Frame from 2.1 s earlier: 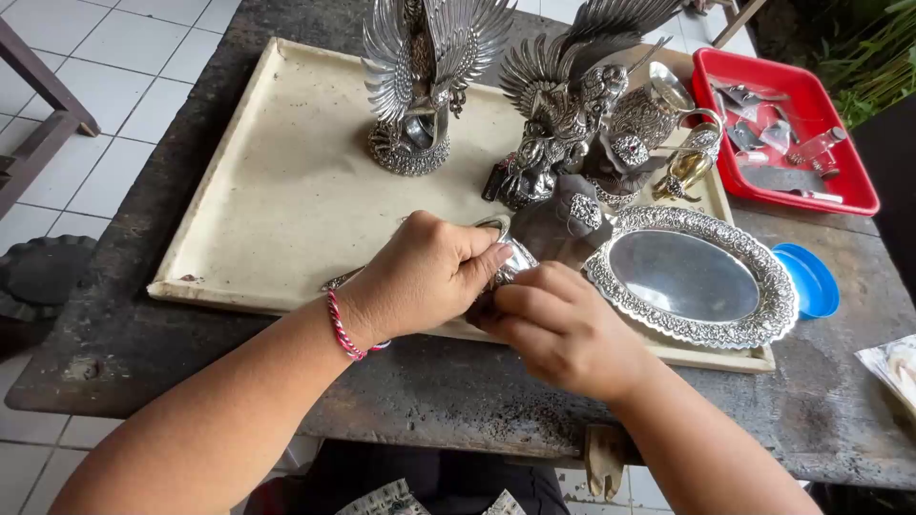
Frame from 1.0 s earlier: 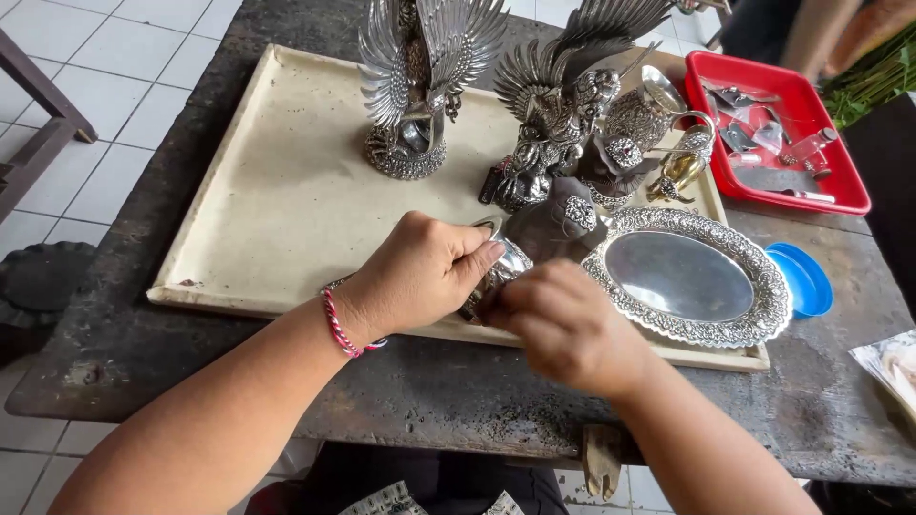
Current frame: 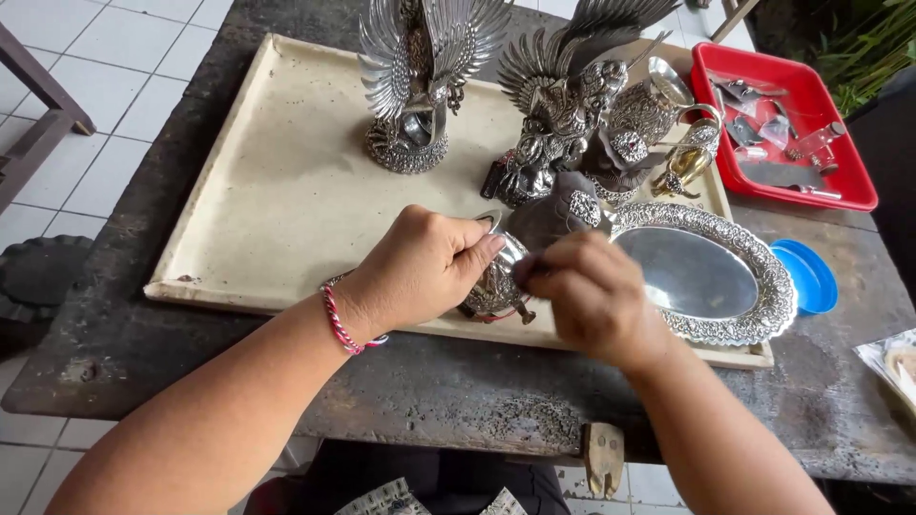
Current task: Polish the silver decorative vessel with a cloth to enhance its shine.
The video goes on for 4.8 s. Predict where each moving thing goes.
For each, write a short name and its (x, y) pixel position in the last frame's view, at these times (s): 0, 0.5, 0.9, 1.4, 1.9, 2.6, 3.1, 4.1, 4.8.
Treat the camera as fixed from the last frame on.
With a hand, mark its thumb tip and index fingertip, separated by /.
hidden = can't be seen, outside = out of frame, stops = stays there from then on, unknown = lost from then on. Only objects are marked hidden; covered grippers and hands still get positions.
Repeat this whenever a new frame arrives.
small dark maroon polishing cloth: (525, 270) (491, 298) (505, 284) (533, 260) (483, 298) (526, 259) (518, 273) (525, 258) (529, 254)
left hand: (492, 232)/(471, 269) (505, 237)/(490, 269) (502, 228)/(495, 261) (490, 228)/(479, 264) (488, 221)/(476, 262) (499, 244)/(476, 274) (510, 252)/(477, 287) (493, 227)/(468, 265) (486, 222)/(466, 261)
right hand: (542, 276)/(532, 288) (507, 306)/(501, 314) (516, 288)/(512, 302) (552, 266)/(538, 284) (491, 306)/(491, 320) (531, 265)/(527, 271) (526, 274)/(511, 289) (547, 257)/(529, 272) (547, 250)/(534, 266)

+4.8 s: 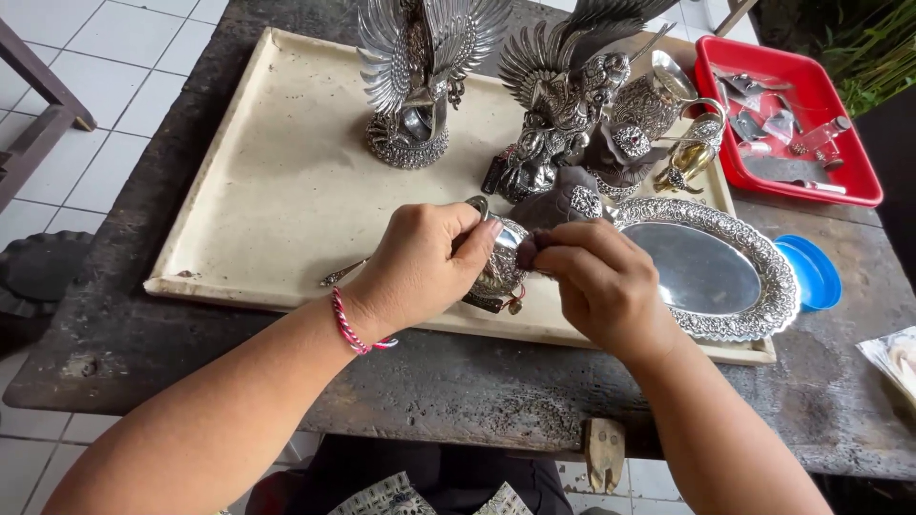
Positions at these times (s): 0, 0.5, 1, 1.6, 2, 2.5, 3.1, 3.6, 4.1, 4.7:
small dark maroon polishing cloth: (531, 250) (488, 293) (510, 276) (490, 295) (491, 296) (526, 258) (483, 302) (530, 254) (508, 281) (536, 249)
left hand: (488, 218)/(468, 257) (497, 226)/(475, 264) stops
right hand: (550, 246)/(536, 262) (498, 303)/(489, 308) (528, 277)/(513, 291) (502, 298)/(493, 311) (502, 297)/(494, 312) (547, 253)/(533, 269) (494, 313)/(493, 322) (552, 253)/(537, 268) (534, 282)/(515, 294) (551, 245)/(540, 259)

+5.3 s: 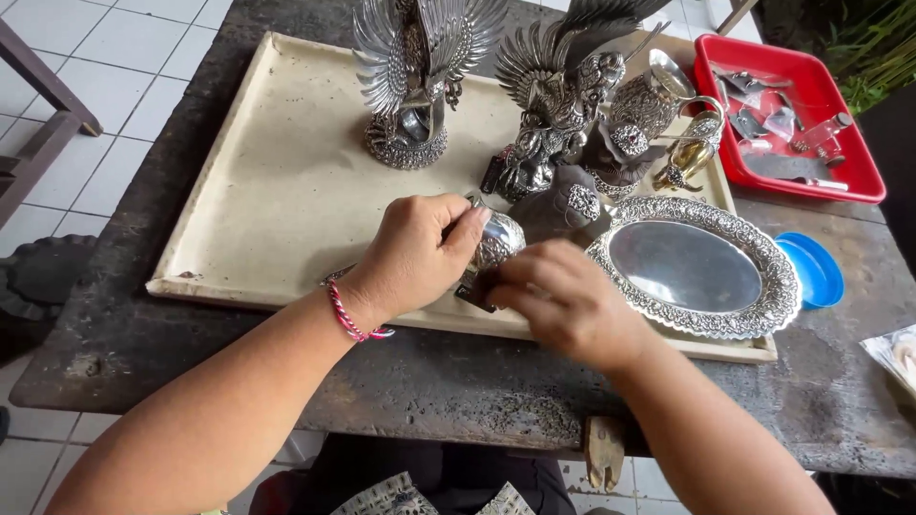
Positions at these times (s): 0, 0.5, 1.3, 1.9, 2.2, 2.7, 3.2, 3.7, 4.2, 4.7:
small ornate silver footed pot: (492, 250) (488, 263) (500, 269) (485, 266) (486, 263) (492, 278) (485, 272) (487, 276) (492, 272) (494, 271)
small dark maroon polishing cloth: (485, 288) (524, 246) (525, 254) (508, 269) (479, 298) (516, 256) (481, 302) (517, 258) (508, 274) (495, 298)
left hand: (476, 206)/(460, 248) (479, 207)/(466, 251) (503, 241)/(483, 272) (484, 209)/(461, 255) (489, 208)/(461, 254) (504, 225)/(469, 265) (493, 219)/(462, 261) (490, 217)/(461, 259) (509, 222)/(473, 263) (507, 217)/(477, 260)
right hand: (502, 292)/(498, 298) (543, 242)/(530, 257) (543, 251)/(528, 268) (528, 274)/(513, 286) (502, 308)/(487, 307) (537, 255)/(527, 267) (505, 308)/(486, 320) (530, 254)/(520, 274) (530, 275)/(513, 291) (515, 301)/(504, 307)

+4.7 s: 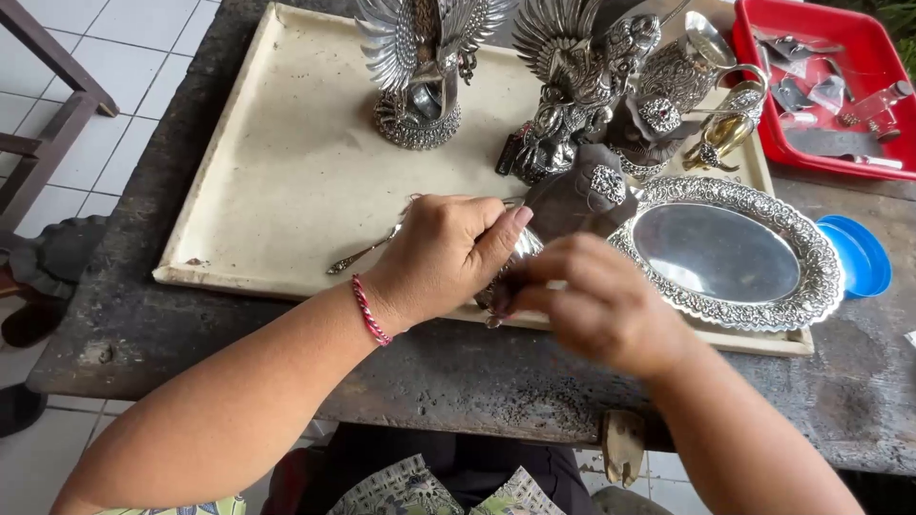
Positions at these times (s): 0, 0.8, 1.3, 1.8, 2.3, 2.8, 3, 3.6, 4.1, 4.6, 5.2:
small ornate silver footed pot: (507, 262) (509, 266) (508, 262) (511, 260) (519, 245) (521, 266) (515, 253) (510, 256) (514, 251) (520, 268) (518, 271)
small dark maroon polishing cloth: (507, 290) (547, 246) (505, 288) (523, 266) (519, 270) (556, 238) (506, 293) (520, 274) (496, 295) (548, 242) (539, 255)
left hand: (520, 204)/(489, 249) (515, 198)/(487, 247) (519, 204)/(482, 251) (523, 206)/(482, 245) (520, 215)/(487, 255) (530, 232)/(494, 268) (526, 222)/(490, 261) (506, 207)/(486, 248) (515, 211)/(483, 251) (532, 229)/(495, 262) (528, 222)/(498, 275)
right hand: (529, 295)/(517, 300) (555, 245)/(553, 258) (514, 302)/(515, 312) (537, 264)/(527, 279) (525, 273)/(526, 287) (567, 243)/(561, 255) (526, 296)/(516, 310) (540, 277)/(525, 291) (514, 301)/(506, 313) (556, 244)/(551, 258) (553, 255)/(540, 273)

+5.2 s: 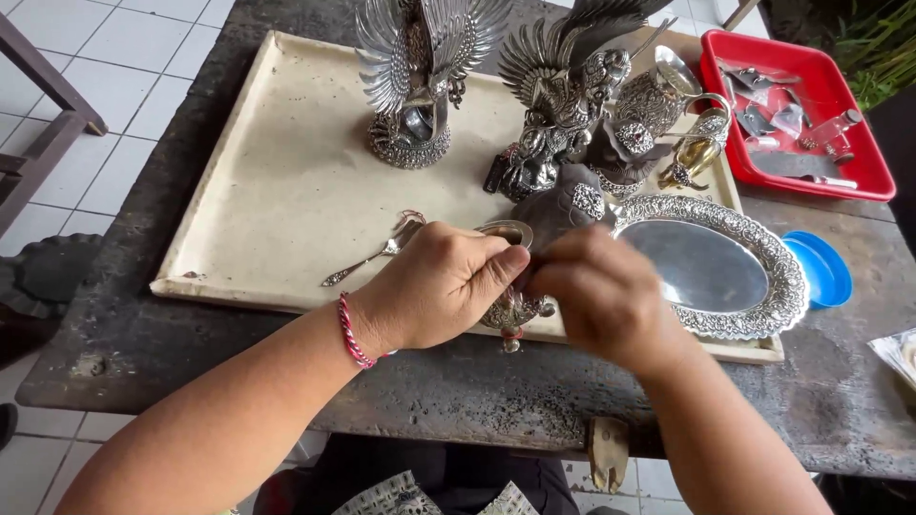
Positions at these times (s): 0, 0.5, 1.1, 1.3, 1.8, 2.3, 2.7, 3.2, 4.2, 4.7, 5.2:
small ornate silver footed pot: (512, 285) (508, 284) (502, 283) (498, 277) (493, 282) (493, 281) (491, 279) (493, 281) (493, 265) (496, 274) (500, 270)
small dark maroon polishing cloth: (532, 270) (527, 273) (529, 278) (485, 321) (521, 279) (520, 278) (489, 315) (505, 300) (524, 260) (531, 259) (522, 260)
left hand: (522, 239)/(493, 289) (523, 237)/(491, 283) (516, 227)/(483, 273) (514, 228)/(469, 270) (510, 220)/(474, 268) (510, 227)/(470, 271) (509, 230)/(469, 274) (515, 236)/(475, 274) (472, 246)/(477, 260) (509, 245)/(473, 273) (515, 228)/(481, 266)
right hand: (545, 270)/(533, 287) (541, 273)/(524, 287) (543, 279)/(533, 292) (495, 324)/(494, 336) (541, 279)/(525, 295) (537, 284)/(528, 296) (503, 319)/(501, 328) (531, 302)/(516, 311) (535, 262)/(529, 270) (533, 263)/(530, 264) (537, 260)/(517, 266)

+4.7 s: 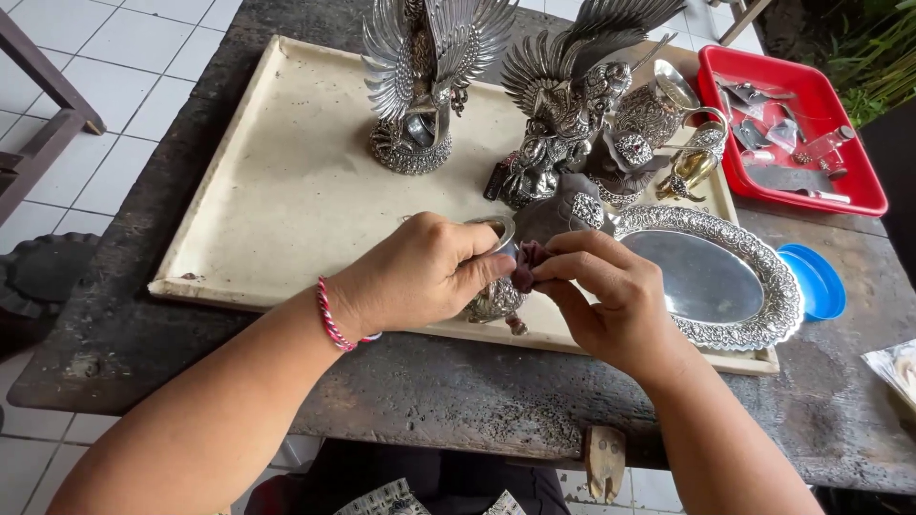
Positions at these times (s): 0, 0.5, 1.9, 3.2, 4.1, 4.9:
small ornate silver footed pot: (495, 279) (499, 276) (495, 275) (497, 263) (495, 260) (501, 271)
small dark maroon polishing cloth: (530, 265) (521, 266) (524, 266) (503, 298) (515, 271) (531, 264)
left hand: (508, 250)/(472, 278) (515, 234)/(480, 272) (502, 225)/(478, 263) (520, 246)/(511, 262) (528, 295)/(508, 280) (499, 278)/(485, 283)
right hand: (531, 269)/(528, 270) (535, 265)/(516, 271) (542, 269)/(520, 277) (528, 280)/(507, 296) (531, 283)/(517, 293) (534, 267)/(527, 278)

